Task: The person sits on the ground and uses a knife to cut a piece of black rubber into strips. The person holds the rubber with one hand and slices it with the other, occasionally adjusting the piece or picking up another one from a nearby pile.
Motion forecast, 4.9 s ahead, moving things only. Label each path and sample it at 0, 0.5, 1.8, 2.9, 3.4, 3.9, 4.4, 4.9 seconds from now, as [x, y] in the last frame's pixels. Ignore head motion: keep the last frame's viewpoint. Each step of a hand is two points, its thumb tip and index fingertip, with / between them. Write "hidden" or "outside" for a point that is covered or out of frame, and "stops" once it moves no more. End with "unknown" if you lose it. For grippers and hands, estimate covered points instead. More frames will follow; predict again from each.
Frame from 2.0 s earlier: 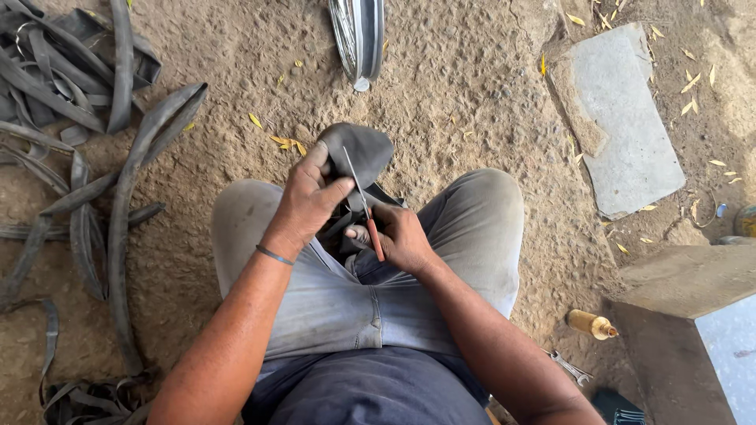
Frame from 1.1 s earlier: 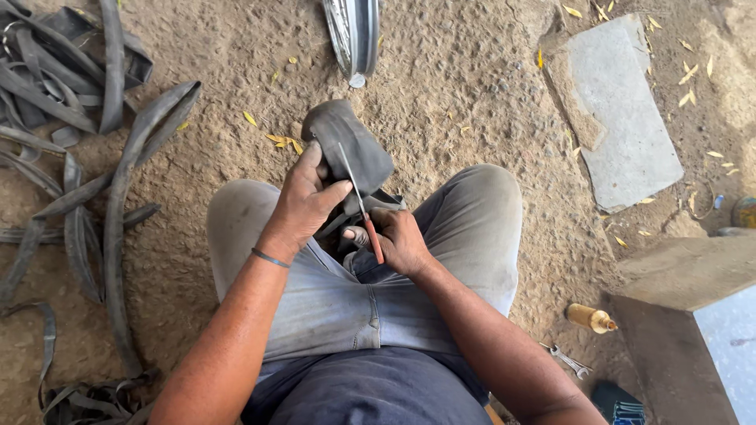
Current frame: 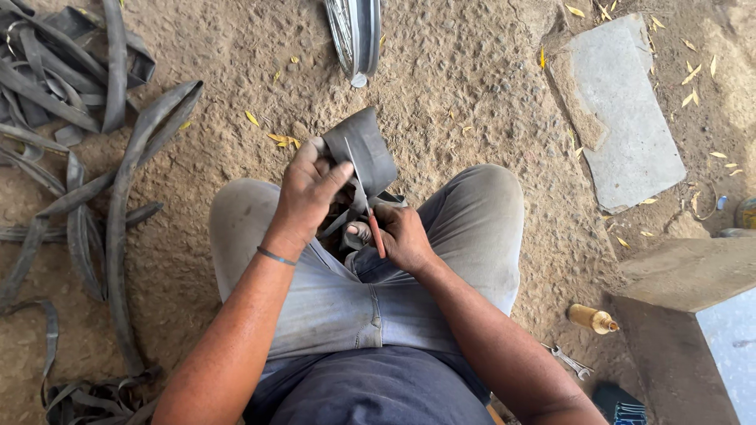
wide black inner-tube rubber piece: [360, 153] [359, 156] [368, 155] [353, 157] [356, 153] [353, 160] [358, 165] [360, 172]
left hand: [350, 170]/[345, 152] [345, 163]/[342, 175] [357, 178]/[345, 183] [342, 172]/[352, 175] [354, 178]/[352, 190] [345, 166]/[335, 182] [352, 176]/[349, 190] [344, 166]/[347, 177]
right hand: [350, 228]/[369, 225] [349, 231]/[357, 216] [352, 236]/[374, 224] [348, 236]/[369, 226] [352, 228]/[371, 220] [352, 229]/[372, 227] [353, 234]/[373, 223] [355, 231]/[379, 224]

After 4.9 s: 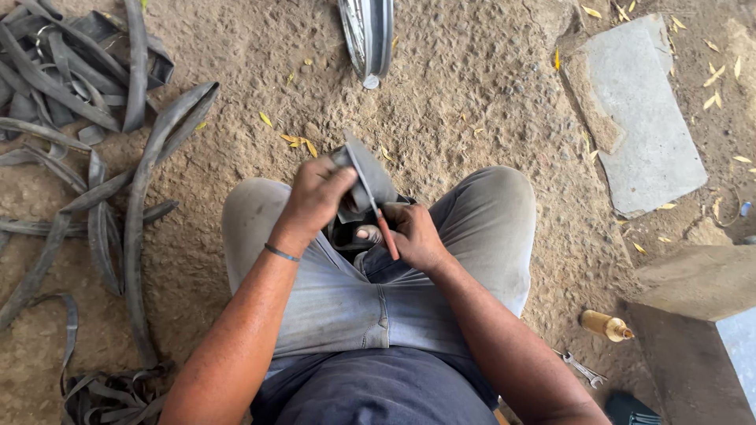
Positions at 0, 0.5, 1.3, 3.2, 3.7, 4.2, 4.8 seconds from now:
scissors with orange handles: [377, 210] [376, 214] [378, 220] [504, 146] [438, 158] [426, 187] [427, 202]
wide black inner-tube rubber piece: [366, 177] [363, 180] [360, 188] [287, 167] stops
narrow black rubber strip: hidden hidden [346, 241] [367, 153] hidden hidden hidden
left hand: [350, 171]/[352, 182] [356, 177]/[358, 188] [364, 200]/[357, 208] [289, 227]/[288, 165] outside [184, 306]/[162, 302] [353, 216]/[347, 208]
right hand: [359, 235]/[384, 229] [360, 233]/[386, 225] [363, 235]/[391, 224] [502, 145]/[504, 152] [419, 160]/[420, 165] [400, 203]/[405, 205] [409, 206]/[431, 207]

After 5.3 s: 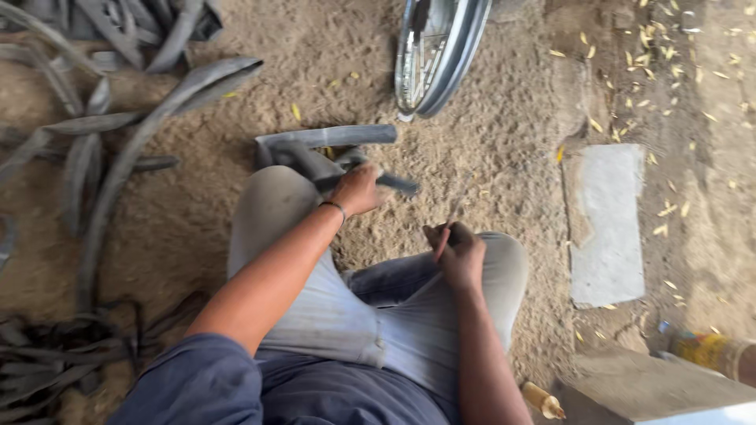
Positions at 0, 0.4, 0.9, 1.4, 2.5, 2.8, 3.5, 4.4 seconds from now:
scissors with orange handles: [449, 224] [443, 219] [452, 222] [440, 223] [429, 214] [430, 211] [423, 208] [429, 233]
wide black inner-tube rubber piece: [325, 159] [346, 161] [376, 183] [373, 185] [323, 143] [328, 145] [324, 139] [397, 222]
left hand: [384, 198]/[372, 182] [394, 194]/[394, 187] [401, 233]/[403, 234] [397, 222]/[399, 226] [359, 176]/[357, 170] [358, 182]/[358, 173] [364, 153]/[363, 147] [411, 241]/[415, 253]
right hand: [428, 228]/[437, 235] [427, 224]/[423, 223] [433, 224]/[425, 227] [413, 233]/[418, 234] [410, 215]/[405, 230] [410, 213]/[409, 226] [404, 213]/[411, 227] [415, 244]/[422, 220]

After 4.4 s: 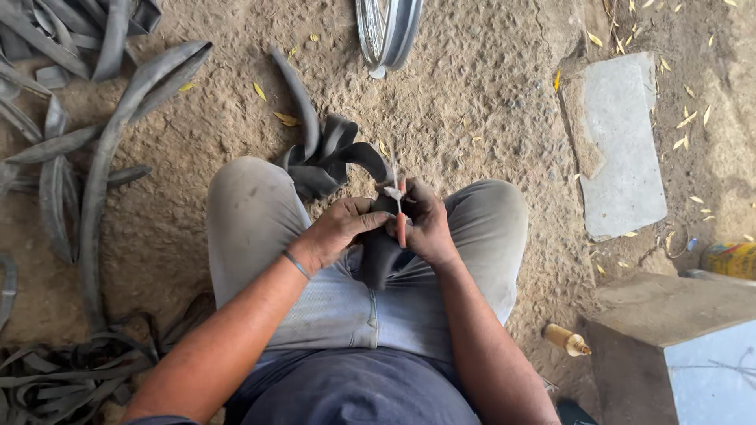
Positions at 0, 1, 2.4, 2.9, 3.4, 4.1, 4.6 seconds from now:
scissors with orange handles: [398, 201] [366, 209] [363, 211] [359, 217] [363, 209] [366, 209] [372, 210]
wide black inner-tube rubber piece: [360, 195] [323, 123] [331, 139] [320, 125] [333, 135] [338, 136] [351, 140]
left hand: [379, 213]/[386, 224] [339, 149]/[330, 121] [343, 163]/[330, 111] [336, 160]/[324, 112] [348, 182]/[327, 120] [352, 177]/[336, 126] [357, 176]/[363, 133]
right hand: [385, 215]/[387, 187] [350, 236]/[362, 227] [347, 231]/[366, 232] [344, 234]/[365, 246] [345, 228]/[360, 230] [349, 229]/[366, 230] [352, 228]/[367, 226]

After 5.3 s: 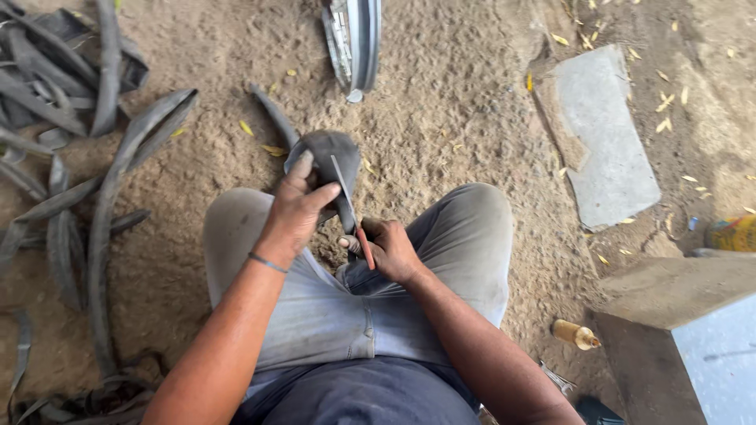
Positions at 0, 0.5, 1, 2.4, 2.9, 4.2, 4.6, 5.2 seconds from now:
wide black inner-tube rubber piece: [328, 161] [344, 168] [337, 167] [341, 176] stops
left hand: [341, 191]/[336, 154] [348, 200]/[335, 159] [340, 189]/[327, 151] [340, 199]/[325, 157] [338, 189]/[336, 158] [340, 193]/[343, 169] stops

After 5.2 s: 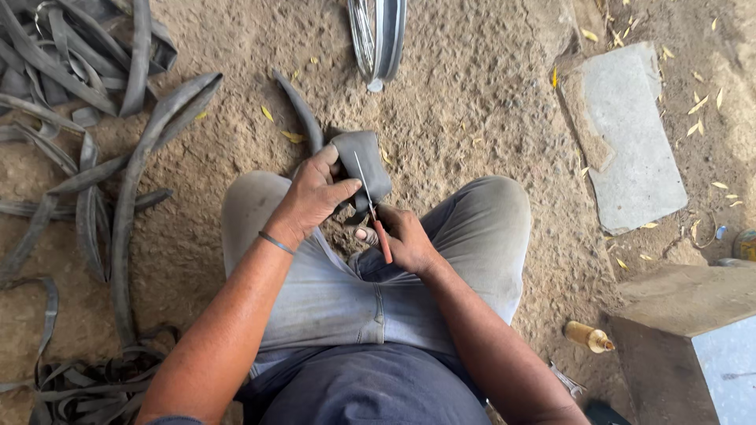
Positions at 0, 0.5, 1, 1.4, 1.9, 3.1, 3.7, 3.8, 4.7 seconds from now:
left hand: [356, 183]/[359, 156] [353, 185]/[359, 156] [362, 191]/[366, 161] [360, 184]/[357, 164] [362, 195]/[363, 164] [360, 190]/[361, 162] [360, 187]/[361, 157] [361, 189]/[363, 157] [367, 195]/[364, 167]

